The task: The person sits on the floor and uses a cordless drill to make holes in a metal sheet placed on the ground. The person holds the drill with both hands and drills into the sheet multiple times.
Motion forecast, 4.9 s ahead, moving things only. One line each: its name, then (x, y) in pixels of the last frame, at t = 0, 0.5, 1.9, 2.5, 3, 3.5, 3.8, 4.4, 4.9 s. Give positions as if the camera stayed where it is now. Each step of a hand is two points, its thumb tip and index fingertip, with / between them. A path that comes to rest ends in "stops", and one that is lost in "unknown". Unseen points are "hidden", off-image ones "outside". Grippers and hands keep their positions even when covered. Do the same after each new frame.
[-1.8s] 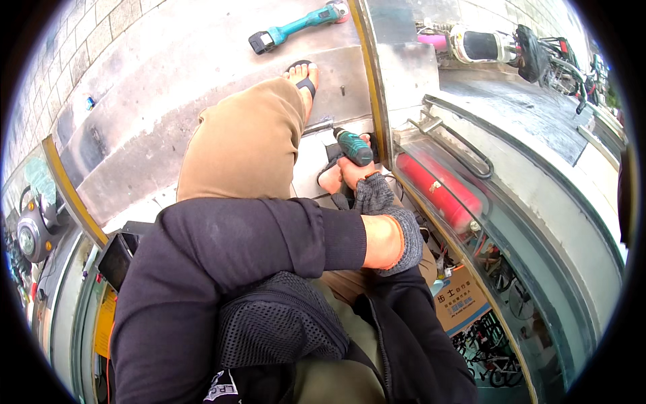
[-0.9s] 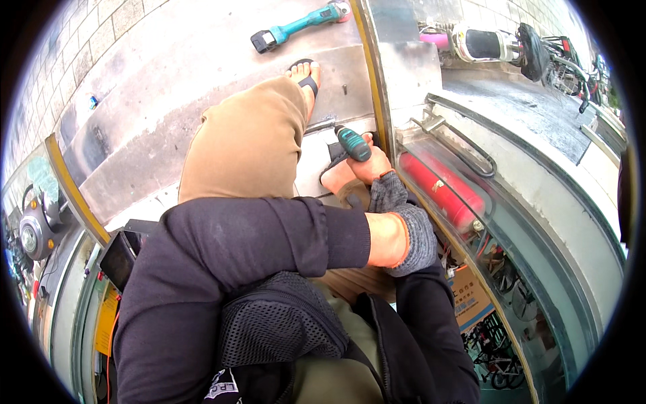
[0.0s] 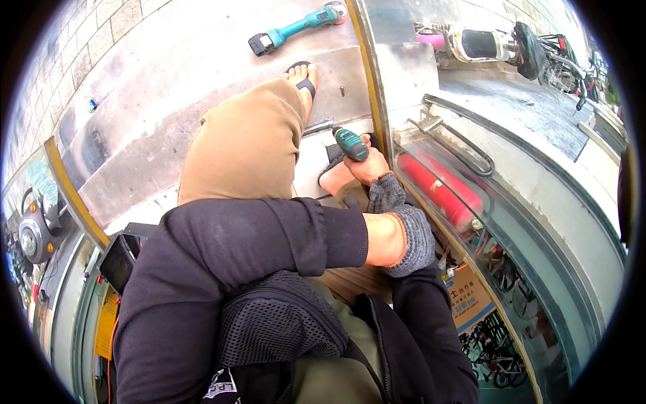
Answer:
teal and black cordless drill: (351, 145) (358, 145) (361, 150) (364, 141) (379, 142) (356, 155) (356, 153) (354, 152) (355, 148)
left hand: (403, 260)/(403, 254) (402, 257)/(401, 250) (393, 260)/(399, 255) (395, 264)/(400, 258) (399, 261)/(400, 256) (394, 255)/(397, 251) (394, 253)/(397, 250) (397, 245)/(393, 242) (400, 254)/(399, 250)
right hand: (347, 156)/(371, 137) (350, 157)/(353, 159) (342, 154)/(342, 156) (350, 148)/(349, 148) (362, 149)/(361, 153) (349, 166)/(352, 167) (348, 164)/(351, 165) (345, 159)/(349, 161) (344, 159)/(347, 162)

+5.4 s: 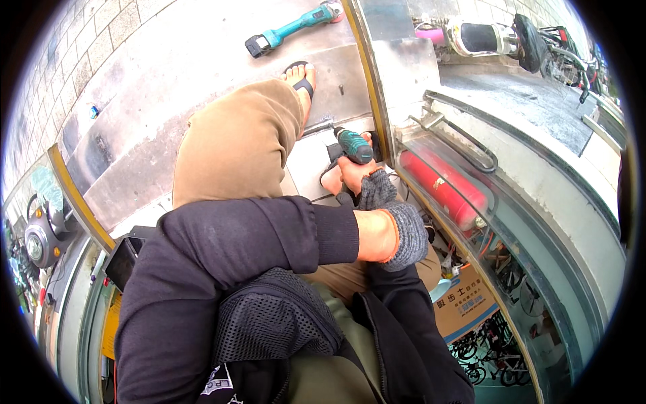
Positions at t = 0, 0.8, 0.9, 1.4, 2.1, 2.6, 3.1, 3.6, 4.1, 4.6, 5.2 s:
teal and black cordless drill: (354, 146) (350, 146) (351, 147) (342, 143) (363, 132) (349, 147) (349, 145) (346, 142) stops
left hand: (398, 255)/(398, 249) (400, 254)/(399, 249) (397, 254)/(402, 250) (400, 253)/(403, 247) (399, 167)/(382, 153) (373, 167)/(360, 142) (374, 163)/(367, 141) (372, 155)/(356, 138) (368, 152)/(366, 134) (367, 152)/(358, 135) (371, 147)/(354, 135)
right hand: (341, 159)/(343, 163) (341, 160)/(348, 154) (344, 159)/(349, 157) (344, 158)/(361, 134) (351, 152)/(357, 149) (343, 172)/(353, 164) (341, 170)/(349, 165) (340, 168)/(349, 165) (340, 167)/(346, 164) (338, 167)/(347, 164) (343, 164)/(351, 158)

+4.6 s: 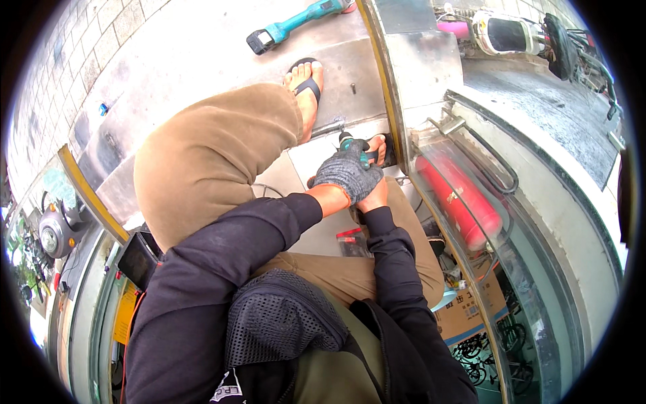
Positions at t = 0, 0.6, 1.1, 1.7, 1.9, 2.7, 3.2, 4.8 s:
teal and black cordless drill: (353, 148) (354, 147) (366, 150) (358, 151) (358, 151) (356, 148) (356, 148) (384, 179)
left hand: (374, 167)/(366, 145) (379, 160)/(363, 144) (391, 166)/(370, 145) (387, 166)/(365, 146) (388, 169)/(366, 148) (382, 163)/(369, 144) (378, 162)/(362, 148) (373, 180)/(362, 153)
right hand: (345, 175)/(356, 171) (351, 173)/(360, 166) (361, 173)/(369, 170) (352, 176)/(363, 173) (351, 177)/(364, 172) (348, 172)/(360, 168) (351, 172)/(361, 169) (362, 184)/(362, 178)

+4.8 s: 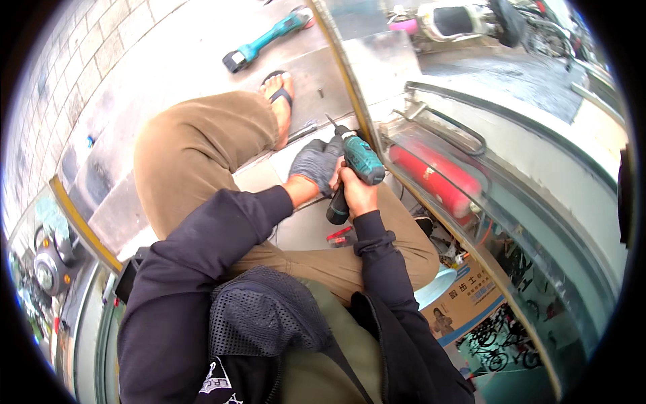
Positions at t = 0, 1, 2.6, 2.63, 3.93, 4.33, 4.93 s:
teal and black cordless drill: (360, 162) (372, 286) (333, 150) stops
left hand: (350, 163)/(337, 143) (382, 248)/(388, 235) (357, 165)/(338, 141) (357, 166)/(338, 141) (355, 162)/(337, 144) (355, 159)/(336, 144) (360, 155)/(343, 138)
right hand: (341, 169)/(340, 164) (339, 291)/(336, 285) (326, 176)/(337, 168) (326, 175)/(337, 167) (322, 174)/(334, 167) (325, 173)/(331, 165) (323, 171)/(336, 162)

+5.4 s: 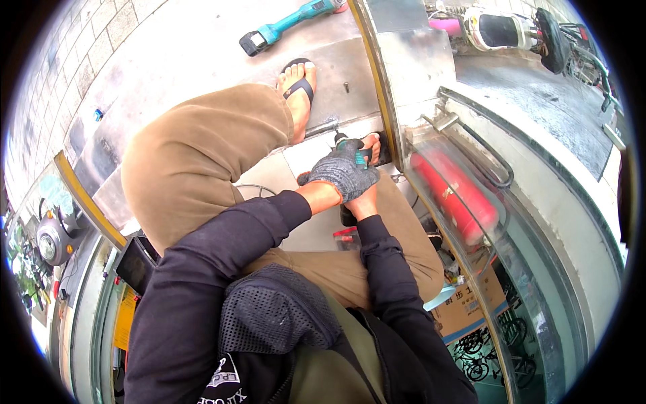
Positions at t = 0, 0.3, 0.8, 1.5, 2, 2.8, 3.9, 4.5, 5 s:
teal and black cordless drill: (349, 150) (349, 150) (351, 148) (351, 145) (342, 120) (350, 156) stops
left hand: (375, 165)/(358, 145) (374, 168)/(357, 144) (368, 150)/(348, 137) (382, 172)/(370, 139) (365, 137)/(353, 112) (370, 196)/(372, 156) (373, 176)/(354, 143) (371, 183)/(371, 154) (374, 181)/(370, 144)
right hand: (334, 175)/(347, 167) (334, 177)/(348, 165) (360, 163)/(368, 150) (349, 164)/(349, 152) (355, 131)/(362, 123) (348, 166)/(341, 157) (348, 171)/(355, 161) (342, 166)/(340, 161) (335, 172)/(344, 163)

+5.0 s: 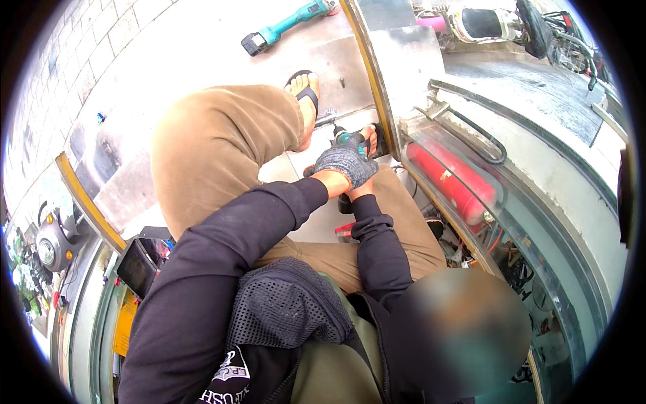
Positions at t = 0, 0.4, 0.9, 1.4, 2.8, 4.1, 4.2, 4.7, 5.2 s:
left hand: (375, 164)/(369, 131) (370, 164)/(368, 131) (371, 156)/(368, 135) (371, 156)/(352, 139) (373, 154)/(357, 133) (366, 152)/(345, 137) (374, 155)/(358, 131) (381, 172)/(374, 140) (368, 146)/(352, 134)
right hand: (336, 162)/(344, 154) (333, 155)/(335, 151) (343, 166)/(351, 157) (352, 166)/(358, 155) (345, 155)/(365, 137) (363, 156)/(366, 146) (359, 162)/(365, 155) (357, 158)/(348, 155) (359, 153)/(366, 148)

